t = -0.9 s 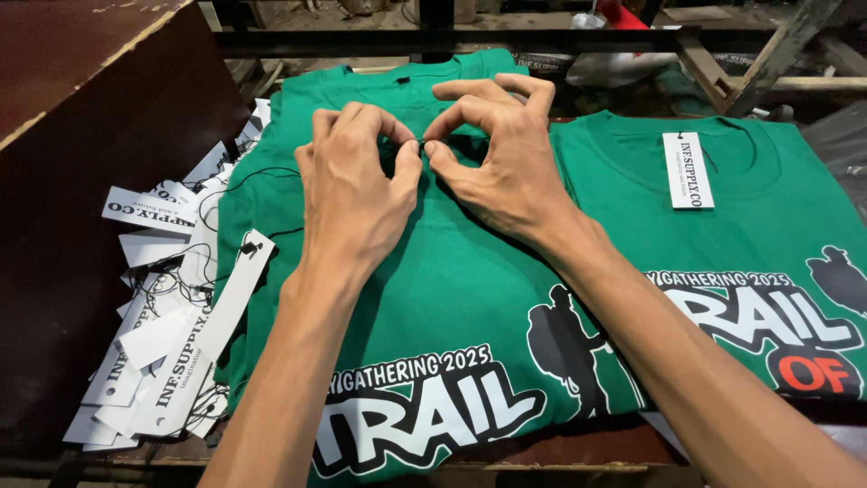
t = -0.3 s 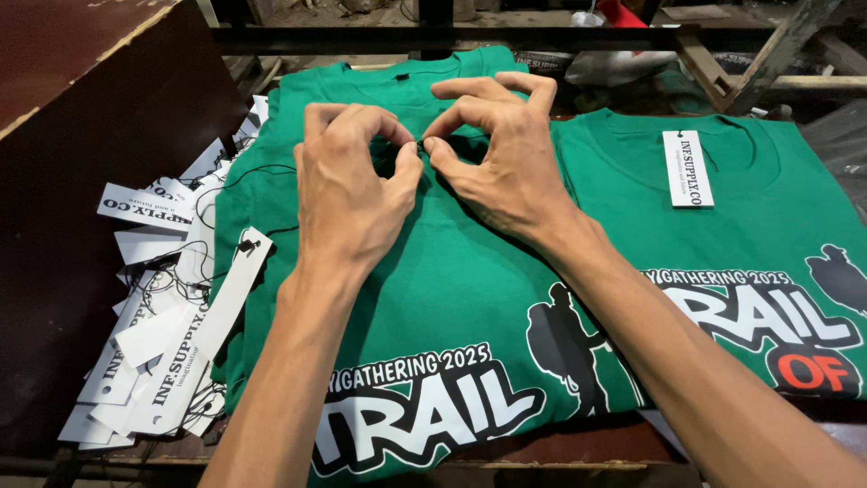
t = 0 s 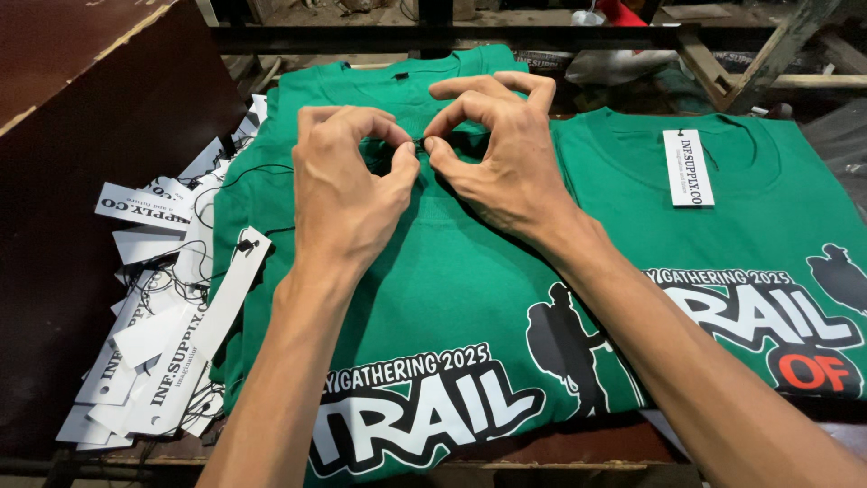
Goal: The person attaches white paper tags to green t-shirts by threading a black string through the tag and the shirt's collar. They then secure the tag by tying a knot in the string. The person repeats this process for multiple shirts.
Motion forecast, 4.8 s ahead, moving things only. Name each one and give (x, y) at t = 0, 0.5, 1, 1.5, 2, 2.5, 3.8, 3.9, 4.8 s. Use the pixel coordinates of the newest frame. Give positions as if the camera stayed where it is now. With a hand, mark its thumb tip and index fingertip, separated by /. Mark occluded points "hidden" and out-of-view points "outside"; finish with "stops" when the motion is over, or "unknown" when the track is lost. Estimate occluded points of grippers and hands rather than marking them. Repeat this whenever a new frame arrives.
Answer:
left hand: (406, 150)/(409, 148) (411, 150)/(412, 154) (411, 150)/(406, 154) (405, 148)/(410, 155) (410, 148)/(413, 163) (413, 146)/(413, 160) stops

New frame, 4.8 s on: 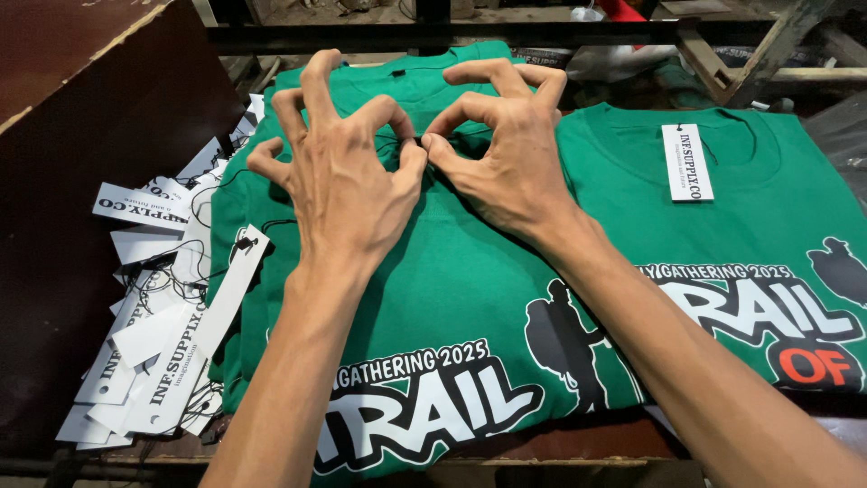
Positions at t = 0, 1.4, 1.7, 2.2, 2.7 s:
white paper tag: (230, 286) (230, 286) (230, 286) (214, 297) (321, 205)
left hand: (415, 144)/(410, 155) (409, 151)/(409, 159) (397, 155)/(403, 154) (415, 209)/(297, 132) (418, 212)/(282, 128)
right hand: (430, 141)/(432, 145) (431, 143)/(436, 145) (453, 140)/(458, 143) (492, 133)/(495, 138) (528, 128)/(531, 132)

